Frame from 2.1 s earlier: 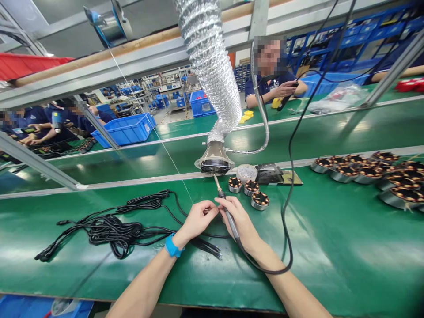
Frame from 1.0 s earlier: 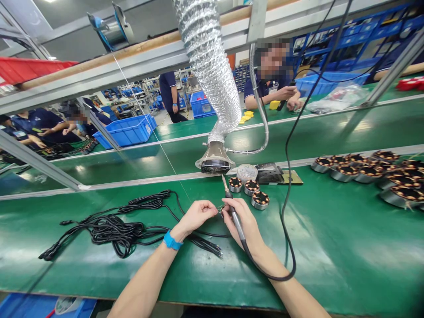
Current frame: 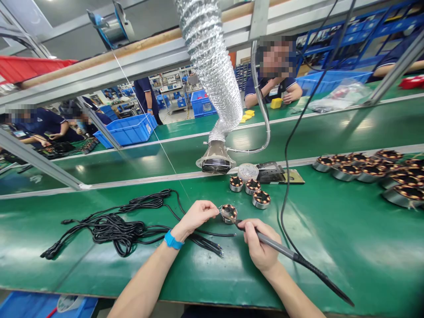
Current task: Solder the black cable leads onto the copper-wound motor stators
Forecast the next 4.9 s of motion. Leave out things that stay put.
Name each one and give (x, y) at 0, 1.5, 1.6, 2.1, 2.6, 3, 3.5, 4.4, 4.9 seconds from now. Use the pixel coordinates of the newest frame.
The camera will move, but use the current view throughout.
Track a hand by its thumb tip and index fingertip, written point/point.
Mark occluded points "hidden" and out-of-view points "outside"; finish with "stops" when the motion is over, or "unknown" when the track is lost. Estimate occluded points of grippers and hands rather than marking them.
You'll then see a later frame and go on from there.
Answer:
soldering iron: (270, 242) (275, 243) (276, 243) (274, 243) (238, 224) (238, 222) (239, 223) (274, 211) (266, 221)
copper-wound motor stator: (229, 214) (229, 214) (229, 214) (229, 214) (226, 211) (225, 211) (226, 211) (223, 190) (223, 190)
copper-wound motor stator: (261, 200) (261, 200) (261, 200) (261, 200) (261, 200) (261, 200) (261, 200) (262, 199) (253, 212)
thin solder wire: (176, 173) (175, 173) (176, 172) (173, 172) (175, 172) (174, 173) (175, 173) (178, 161) (177, 171)
left hand: (222, 212)/(217, 216) (218, 213)/(214, 214) (219, 212)/(214, 215) (224, 210)/(218, 212) (222, 208)/(216, 215) (224, 211)/(215, 214) (221, 204)/(217, 215) (216, 175)/(213, 183) (229, 239)/(226, 235)
right hand: (247, 222)/(239, 228) (253, 221)/(245, 224) (254, 221)/(246, 223) (253, 220)/(245, 221) (229, 213)/(224, 202) (228, 212)/(225, 201) (229, 212)/(226, 202) (260, 201)/(263, 187) (250, 212)/(254, 197)

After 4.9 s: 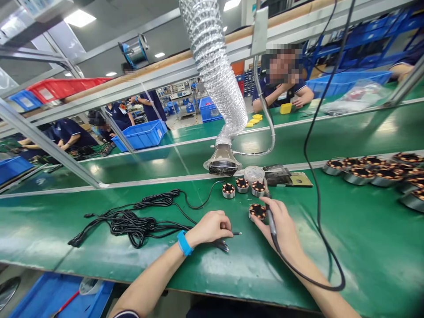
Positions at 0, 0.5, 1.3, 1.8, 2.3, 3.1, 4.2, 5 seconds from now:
soldering iron: (271, 221) (250, 222) (247, 224) (249, 225) (242, 230) (245, 223) (267, 220) (267, 221)
copper-wound motor stator: (258, 212) (238, 213) (236, 210) (236, 213) (234, 220) (234, 214) stops
left hand: (234, 237)/(231, 234) (232, 217)/(225, 221) (230, 214)/(228, 217) (230, 215)/(226, 212) (233, 220)/(227, 221) (232, 219)/(228, 220) (226, 200)/(225, 205) (227, 201)/(224, 206)
right hand: (255, 212)/(258, 198) (237, 217)/(238, 201) (235, 212)/(233, 204) (234, 211)/(235, 203) (235, 220)/(228, 208) (235, 216)/(229, 208) (247, 209)/(241, 213) (249, 210)/(242, 214)

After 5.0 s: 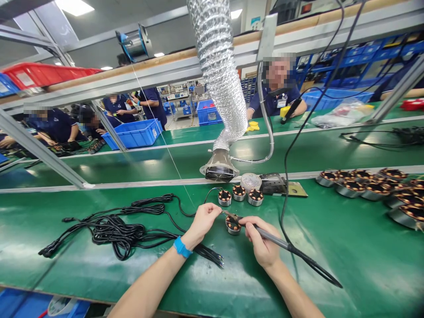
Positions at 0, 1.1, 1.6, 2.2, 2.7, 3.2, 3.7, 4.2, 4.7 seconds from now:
soldering iron: (266, 234) (267, 234) (272, 236) (272, 236) (257, 232) (238, 227) (238, 227) (277, 242) (271, 241)
right hand: (247, 221)/(240, 225) (248, 222)/(240, 225) (252, 221)/(244, 223) (252, 221)/(243, 223) (241, 218)/(234, 213) (230, 216)/(223, 204) (230, 218)/(223, 209) (255, 224)/(246, 226) (252, 225)/(244, 231)

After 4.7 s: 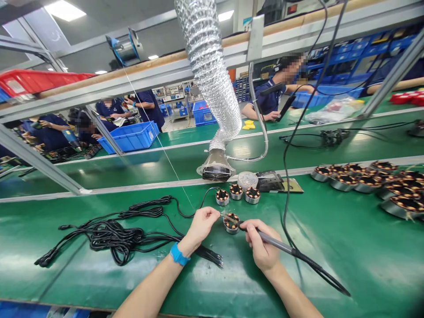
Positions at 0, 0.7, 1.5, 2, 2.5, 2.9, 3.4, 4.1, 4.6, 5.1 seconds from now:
soldering iron: (268, 238) (273, 239) (238, 227) (238, 230) (243, 231) (242, 226) (272, 251) (275, 250) (261, 240) (240, 229)
right hand: (250, 224)/(242, 229) (254, 223)/(245, 228) (230, 216)/(224, 203) (231, 221)/(223, 209) (232, 222)/(228, 211) (232, 216)/(228, 205) (254, 230)/(244, 236) (257, 228)/(246, 234) (248, 224)/(241, 220) (227, 224)/(229, 207)

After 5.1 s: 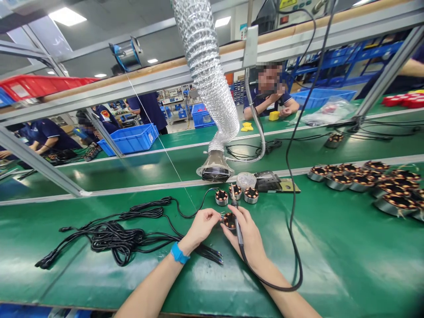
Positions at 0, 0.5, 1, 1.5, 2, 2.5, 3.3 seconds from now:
soldering iron: (238, 228) (241, 226) (241, 227) (235, 224) (243, 228) (300, 224) (302, 227)
copper-wound motor stator: (221, 197) (221, 197) (221, 197) (221, 197) (221, 197) (223, 198) (203, 200)
copper-wound motor stator: (229, 222) (232, 221) (231, 222) (229, 225) (233, 225) (237, 221) (225, 210)
coiled black cable: (123, 239) (115, 244) (112, 245) (114, 247) (118, 245) (121, 240) (150, 214)
thin solder wire: (181, 179) (179, 178) (180, 176) (182, 179) (178, 179) (199, 175) (190, 166)
left hand: (223, 214)/(222, 222) (219, 216)/(214, 220) (225, 216)/(223, 217) (223, 218)/(221, 225) (222, 211)/(222, 215) (239, 233)/(234, 214) (220, 216)/(215, 210)
right hand: (226, 223)/(227, 206) (230, 222)/(228, 206) (230, 223)/(228, 208) (230, 220)/(223, 208) (237, 218)/(232, 208) (285, 207)/(281, 202) (293, 214)/(288, 209)

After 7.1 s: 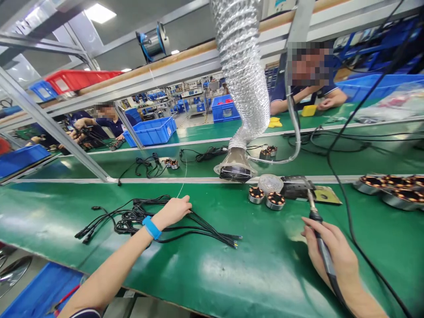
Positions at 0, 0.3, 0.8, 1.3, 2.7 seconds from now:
soldering iron: (323, 243) (322, 245) (291, 219) (287, 215) (285, 236)
copper-wound motor stator: (276, 201) (276, 201) (277, 202) (277, 205) (265, 224)
bundle of black cables: (132, 220) (140, 224) (143, 224) (138, 223) (147, 229)
thin solder wire: (185, 173) (208, 174) (203, 178) (205, 174) (211, 179)
left hand: (189, 210)/(187, 210) (222, 228)/(219, 228) (227, 247)/(226, 238) (237, 248)/(231, 240) (258, 246)/(250, 244)
right hand: (305, 228)/(302, 218) (307, 229)/(301, 219) (284, 208)/(275, 194) (276, 209)/(272, 197) (265, 230)/(266, 213)

